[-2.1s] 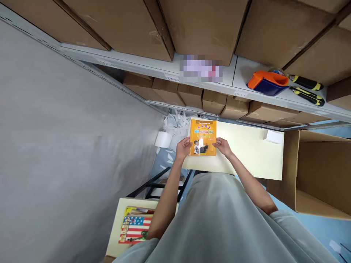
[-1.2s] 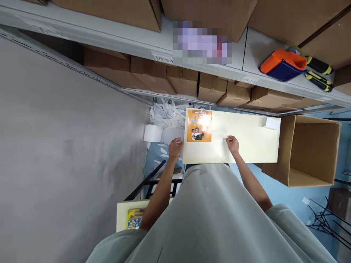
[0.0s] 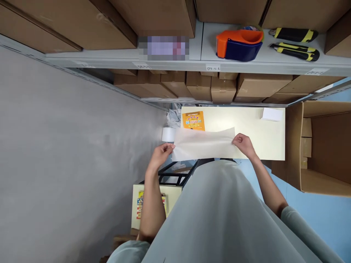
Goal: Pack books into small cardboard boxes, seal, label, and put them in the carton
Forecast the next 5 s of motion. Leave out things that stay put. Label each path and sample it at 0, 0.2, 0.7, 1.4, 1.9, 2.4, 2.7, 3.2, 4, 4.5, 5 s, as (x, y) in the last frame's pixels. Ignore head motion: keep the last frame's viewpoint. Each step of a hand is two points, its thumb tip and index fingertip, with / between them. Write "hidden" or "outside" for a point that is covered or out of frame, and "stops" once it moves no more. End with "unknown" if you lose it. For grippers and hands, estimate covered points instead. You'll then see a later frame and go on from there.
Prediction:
white foam wrapping sheet: (204, 145) (230, 142) (248, 143) (220, 143) (210, 141) (204, 139) (207, 139) (214, 141) (216, 139) (218, 140) (225, 141)
left hand: (173, 146)/(174, 147) (193, 145)/(192, 147) (226, 142)/(226, 143) (192, 135)/(194, 133) (193, 136)/(196, 133) (187, 132)/(189, 132) (186, 132)/(190, 129) (184, 133)/(185, 134) (188, 126)/(188, 126) (189, 127)/(190, 127) (188, 122)/(183, 121)
right hand: (233, 142)/(235, 142) (256, 140)/(257, 138) (275, 141)/(273, 140) (222, 135)/(220, 133) (205, 132)/(204, 133) (200, 128)/(200, 127) (203, 129)/(204, 125) (222, 141)/(227, 134) (186, 148)/(185, 143) (190, 152)/(189, 153) (199, 139)/(198, 135)

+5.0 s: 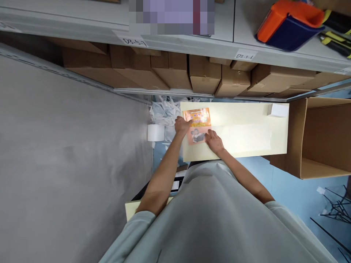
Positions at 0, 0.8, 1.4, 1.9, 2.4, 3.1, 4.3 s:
orange children's book: (198, 126) (250, 110) (260, 140) (253, 136) (253, 137) (254, 136) (251, 137)
left hand: (192, 120)/(185, 119) (250, 114)/(243, 114) (262, 133)/(255, 131) (249, 131)/(246, 128) (247, 137)/(245, 133) (250, 141)/(247, 136) (246, 137)/(245, 138)
right hand: (207, 140)/(205, 135) (245, 144)/(250, 135) (275, 139)/(269, 138) (267, 138)/(264, 136) (270, 138)/(268, 138) (270, 138)/(267, 139) (267, 136)/(267, 136)

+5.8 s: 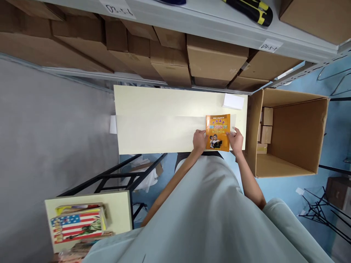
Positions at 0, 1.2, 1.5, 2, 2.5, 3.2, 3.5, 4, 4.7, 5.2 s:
orange children's book: (218, 133) (191, 132) (191, 132) (193, 134) (217, 131) (199, 132) (194, 131) (191, 130) (212, 129) (200, 131)
white foam wrapping sheet: (192, 133) (188, 132) (188, 132) (190, 134) (213, 131) (197, 132) (193, 131) (189, 130) (210, 129) (200, 129)
left hand: (207, 136)/(208, 132) (176, 134)/(176, 132) (177, 135)/(177, 129) (182, 134)/(181, 129) (206, 134)/(204, 124) (189, 133)/(190, 133) (180, 134)/(182, 130) (181, 134)/(180, 129) (205, 135)/(205, 130) (198, 135)/(198, 131)
right hand: (226, 131)/(230, 128) (202, 132)/(204, 130) (202, 132)/(204, 130) (200, 133)/(204, 134) (224, 131)/(226, 131) (202, 133)/(202, 132) (208, 134)/(209, 132) (203, 132)/(205, 135) (220, 133)/(219, 134) (197, 140)/(198, 133)

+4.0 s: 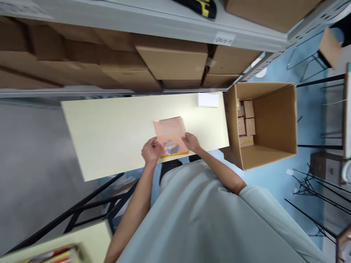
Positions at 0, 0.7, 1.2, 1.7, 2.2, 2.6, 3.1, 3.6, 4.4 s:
orange children's book: (171, 137) (192, 132) (178, 137) (168, 139) (168, 139) (167, 139) (167, 139) (167, 138) (171, 136)
white foam wrapping sheet: (170, 137) (192, 132) (177, 135) (167, 139) (168, 139) (166, 139) (166, 139) (166, 138) (170, 136)
left hand: (160, 143)/(159, 138) (187, 139)/(186, 134) (175, 142)/(175, 137) unknown
right hand: (184, 137)/(186, 139) (200, 135)/(200, 137) (176, 147)/(177, 139) (177, 144)/(178, 132) (174, 150)/(169, 135) (173, 147)/(169, 133) (174, 148)/(170, 133) (177, 148)/(174, 134) (178, 138)/(179, 130)

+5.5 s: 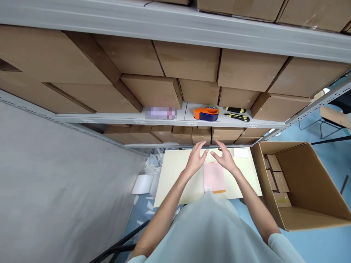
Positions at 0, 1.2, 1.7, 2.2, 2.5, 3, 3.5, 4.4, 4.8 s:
slim yellow and black utility knife: (237, 117) (233, 117) (233, 141) (210, 174) (208, 174) (206, 174) (204, 169) (204, 171) (204, 173)
left hand: (207, 150)/(207, 142) (232, 134)/(235, 127) (206, 168)/(207, 163) (200, 172)/(202, 172) (200, 170)/(202, 170) (200, 168)/(201, 169) stops
right hand: (212, 152)/(213, 140) (237, 121)/(235, 118) (233, 145)/(233, 140) (210, 179)/(213, 175) (205, 180)/(211, 176) (205, 179)/(210, 173) (203, 173)/(204, 164) (204, 178)/(202, 167) (204, 180)/(202, 170)

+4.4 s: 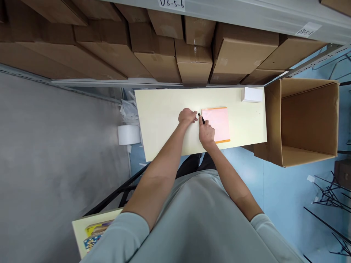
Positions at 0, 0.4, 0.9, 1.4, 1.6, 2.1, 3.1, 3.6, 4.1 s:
slim yellow and black utility knife: (202, 120) (202, 122) (203, 124) (203, 128) (203, 130) (204, 133) (205, 141) (205, 149) (218, 141)
right hand: (203, 128)/(199, 114) (204, 131)/(199, 118) (205, 133)/(200, 122) (206, 138)/(202, 126) (207, 139)/(202, 128) (207, 143)/(203, 131) (208, 152)/(204, 140) (209, 158)/(204, 148) (231, 150)/(221, 139)

